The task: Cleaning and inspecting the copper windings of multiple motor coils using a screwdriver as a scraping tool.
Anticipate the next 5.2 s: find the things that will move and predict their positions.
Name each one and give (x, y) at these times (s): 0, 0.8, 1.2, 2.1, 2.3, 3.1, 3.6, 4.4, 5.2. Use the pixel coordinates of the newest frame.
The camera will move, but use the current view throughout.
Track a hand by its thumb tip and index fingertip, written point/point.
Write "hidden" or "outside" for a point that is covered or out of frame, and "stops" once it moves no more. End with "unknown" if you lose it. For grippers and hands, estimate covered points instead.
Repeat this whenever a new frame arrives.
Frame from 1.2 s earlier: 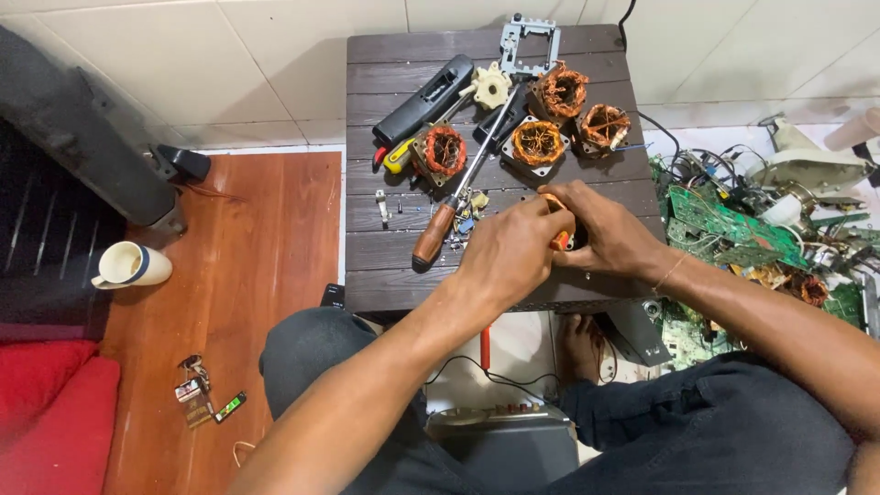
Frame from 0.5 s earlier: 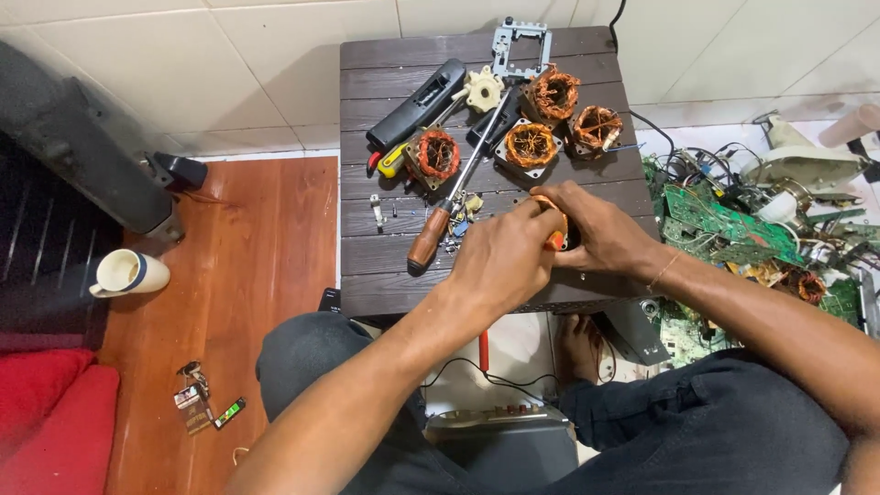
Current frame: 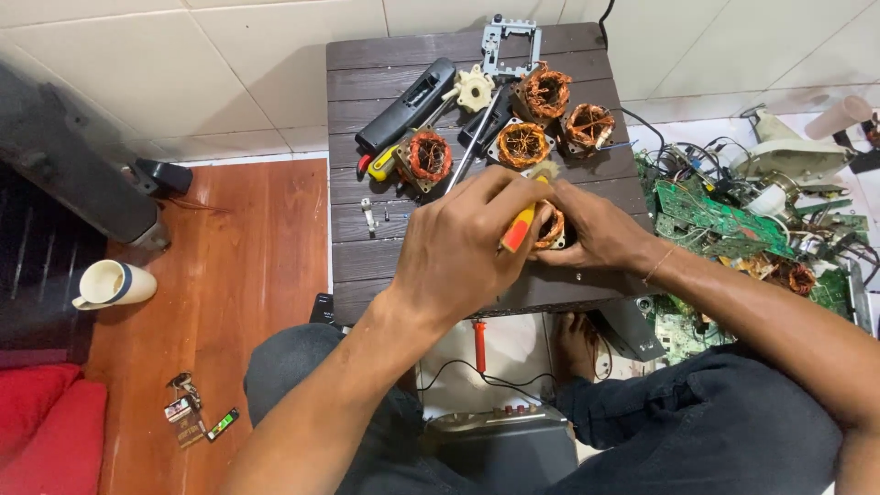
pliers with orange and yellow handles: (524, 217) (482, 243) (484, 264) (470, 283) (471, 285) (474, 291) (475, 292) stops
left hand: (538, 213)/(548, 198) (463, 262)/(482, 255) (473, 283)/(485, 274) (454, 302)/(472, 296) stops

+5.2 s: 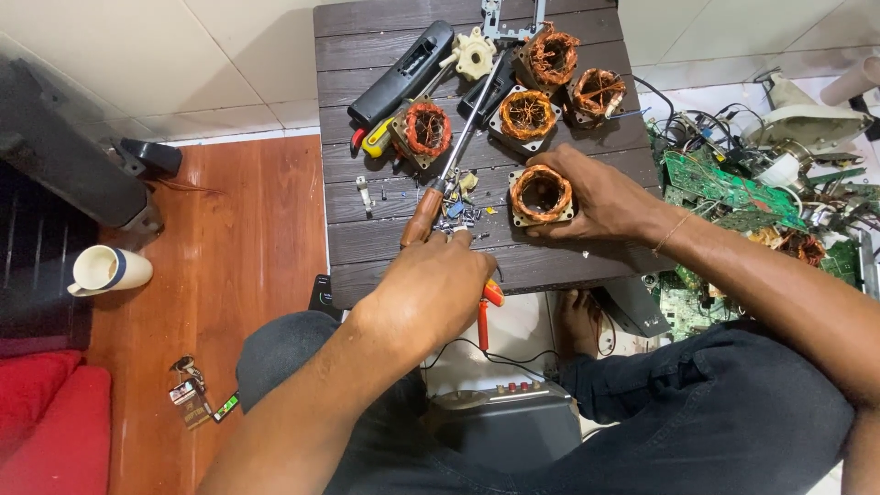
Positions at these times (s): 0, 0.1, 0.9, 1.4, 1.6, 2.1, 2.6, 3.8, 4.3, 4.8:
left hand: (461, 288)/(480, 279) (461, 287)/(481, 280) (466, 287)/(483, 280) (468, 293)/(486, 281) (467, 294)/(484, 282) (466, 297)/(488, 283) (469, 294)/(487, 284) (468, 303)/(491, 286) (466, 311)/(492, 287) (464, 299)/(485, 287)

